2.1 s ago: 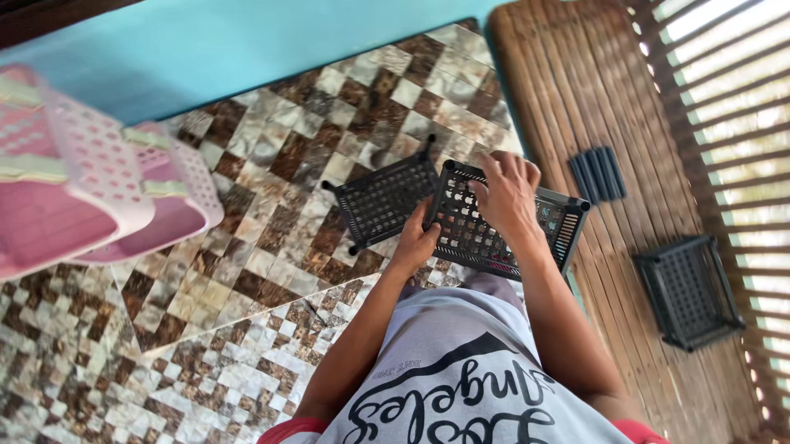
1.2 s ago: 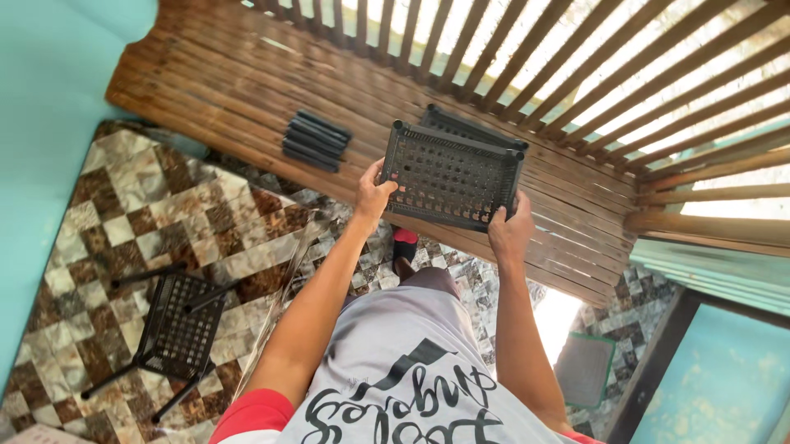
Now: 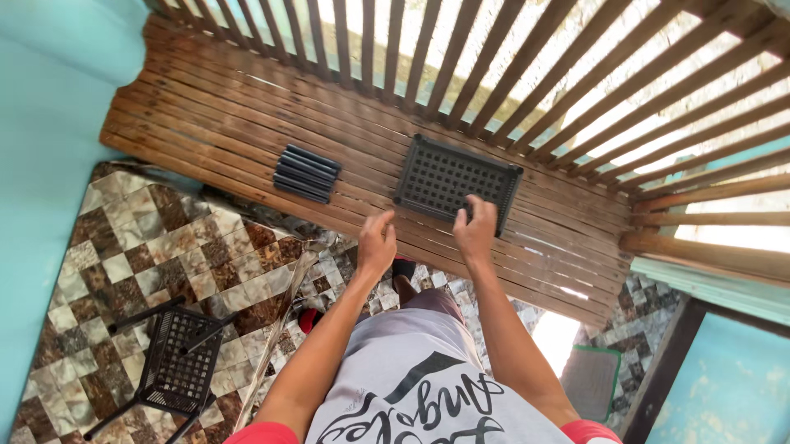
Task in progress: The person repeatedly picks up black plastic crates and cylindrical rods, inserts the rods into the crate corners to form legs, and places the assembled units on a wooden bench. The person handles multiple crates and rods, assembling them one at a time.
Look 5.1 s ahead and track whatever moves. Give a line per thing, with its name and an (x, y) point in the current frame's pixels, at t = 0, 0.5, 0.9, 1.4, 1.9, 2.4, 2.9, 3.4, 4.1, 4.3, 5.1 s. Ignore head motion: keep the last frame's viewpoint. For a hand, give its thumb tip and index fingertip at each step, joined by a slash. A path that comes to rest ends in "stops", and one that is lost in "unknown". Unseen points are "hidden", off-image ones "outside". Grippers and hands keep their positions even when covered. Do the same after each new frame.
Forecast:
black plastic rod: (183, 428) (183, 428) (183, 428) (175, 416) (185, 401) (176, 415) (180, 412) (134, 414) (277, 236) (322, 190) (335, 168)
left hand: (390, 227)/(390, 214) (311, 256)/(311, 246) (258, 345)/(257, 336) (230, 371)/(209, 372) (217, 370)/(215, 366) (221, 369)/(221, 363) (229, 367)/(220, 360) (198, 370)/(187, 357) (276, 234)/(280, 231) (308, 203)/(310, 201) (349, 182)/(343, 176)
right hand: (460, 210)/(468, 197) (325, 252)/(318, 243) (235, 355)/(228, 349) (205, 406)/(190, 386) (210, 391)/(204, 384) (201, 401)/(192, 399) (202, 403)/(191, 400) (158, 398)/(156, 387) (290, 229)/(298, 216) (323, 187)/(330, 174) (350, 169)/(353, 154)

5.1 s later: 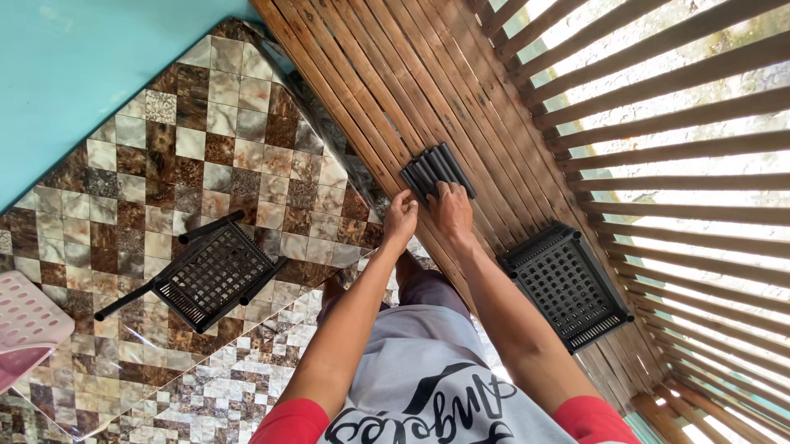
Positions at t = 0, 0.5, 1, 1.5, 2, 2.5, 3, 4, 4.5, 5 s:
black plastic crate: (214, 274) (214, 274) (214, 274) (214, 274) (211, 250) (207, 250) (208, 249) (209, 286) stops
black plastic rod: (263, 281) (263, 281) (263, 281) (259, 256) (253, 263) (254, 260) (254, 261) (387, 196) (456, 157) (458, 150)
left hand: (414, 203)/(407, 192) (417, 208)/(415, 196) (319, 285)/(321, 277) (260, 263)/(254, 250) (276, 255)/(268, 244) (274, 253)/(267, 243) (276, 251)/(268, 239) (390, 227)/(387, 209) (452, 200)/(447, 166) (460, 194)/(458, 169)
right hand: (429, 196)/(438, 183) (430, 209)/(432, 200) (302, 281)/(292, 267) (242, 272)/(256, 255) (243, 276)/(240, 262) (251, 271)/(244, 260) (238, 273)/(243, 259) (384, 214)/(390, 205) (457, 173)/(467, 165) (461, 163)/(469, 153)

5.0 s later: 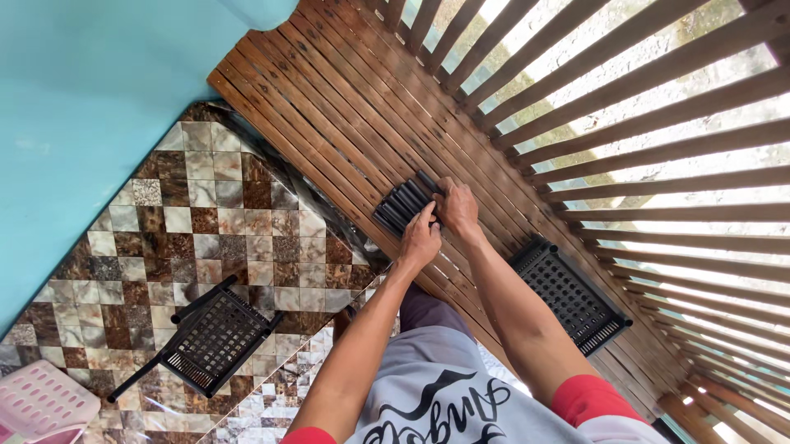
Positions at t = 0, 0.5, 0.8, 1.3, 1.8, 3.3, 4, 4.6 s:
black plastic crate: (217, 342) (217, 342) (217, 342) (217, 342) (224, 328) (227, 322) (223, 323) (203, 331)
black plastic rod: (204, 298) (204, 298) (204, 298) (204, 298) (222, 283) (242, 274) (250, 270) (261, 244)
left hand: (436, 225)/(432, 202) (403, 241)/(401, 223) (341, 270)/(331, 252) (239, 314)/(233, 304) (241, 286)/(222, 272) (255, 274)/(250, 260) (256, 275)/(250, 260) (246, 269)/(241, 258)
right hand: (435, 196)/(441, 186) (406, 219)/(403, 213) (332, 251)/(326, 247) (222, 302)/(220, 279) (214, 285)/(229, 272) (232, 283)/(237, 274) (230, 283)/(236, 272) (250, 266)/(246, 249)

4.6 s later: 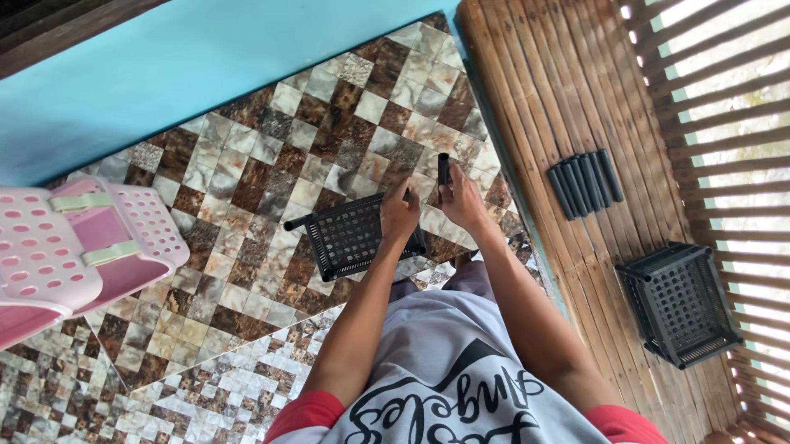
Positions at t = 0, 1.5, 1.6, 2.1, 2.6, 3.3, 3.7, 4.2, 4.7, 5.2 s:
black plastic crate: (362, 236) (403, 233) (403, 233) (403, 233) (403, 233) (352, 239) (352, 239) (360, 233) (365, 233) (381, 240)
black plastic rod: (443, 171) (585, 188) (585, 187) (607, 168) stops
black plastic rod: (298, 222) (298, 222) (298, 222) (298, 222) (298, 222) (276, 239) (275, 249) (272, 250) (264, 249) (346, 236)
left hand: (417, 191)/(409, 179) (590, 204)/(574, 194) (588, 205)/(573, 195) (569, 218)/(563, 209) (480, 219)/(484, 212) (304, 250)/(288, 237) (304, 247)/(296, 234) (304, 244)/(298, 231) (303, 242)/(297, 230) (368, 228)/(369, 218)
right hand: (443, 186)/(447, 168) (591, 190)/(600, 185) (591, 190)/(600, 184) (586, 192)/(592, 184) (488, 198)/(486, 192) (277, 245)/(282, 222) (279, 247)/(289, 230) (294, 245)/(281, 233) (294, 239)/(287, 236) (378, 231)/(377, 209)

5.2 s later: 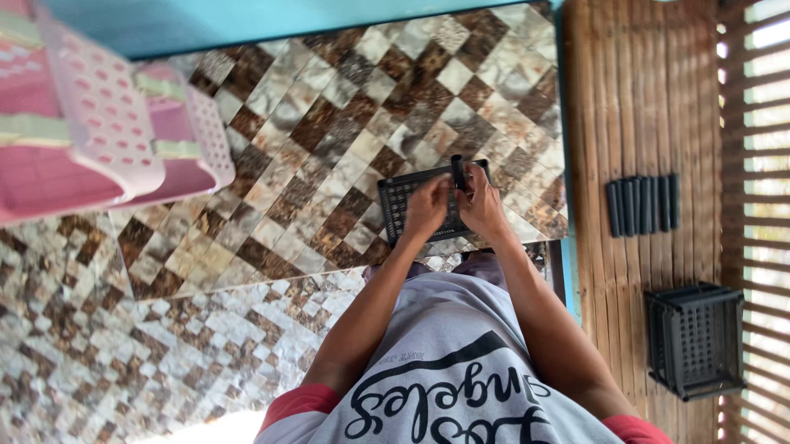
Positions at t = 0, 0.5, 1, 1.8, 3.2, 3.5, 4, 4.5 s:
black plastic crate: (432, 203) (432, 203) (432, 203) (432, 203) (532, 179) (599, 213) (695, 328) (716, 340)
black plastic rod: (459, 174) (679, 213) (743, 202) (770, 190) (717, 241) stops
left hand: (444, 186)/(446, 177) (619, 217)/(601, 218) (663, 216)/(646, 210) (654, 217)/(641, 212) (466, 192)/(462, 180) (516, 203)/(515, 191) (627, 275)/(634, 264) (648, 281)/(653, 270)
right hand: (459, 190)/(467, 166) (622, 228)/(628, 218) (677, 219)/(683, 212) (672, 206)/(675, 200) (575, 216)/(576, 215) (624, 265)/(624, 263) (660, 376)/(657, 376) (656, 372)/(651, 373)

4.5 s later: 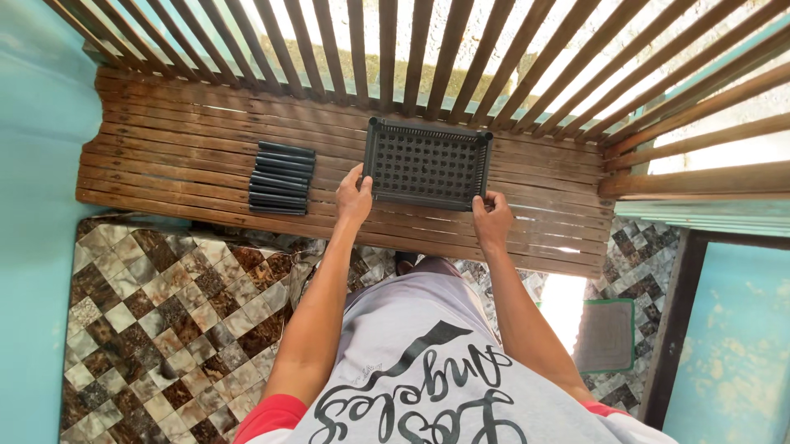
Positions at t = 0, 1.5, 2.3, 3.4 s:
black plastic crate: (427, 164) (417, 274) hidden hidden
left hand: (369, 177)/(365, 163) (260, 362)/(248, 354) outside outside
right hand: (477, 197)/(482, 196) (245, 359)/(239, 357) outside outside

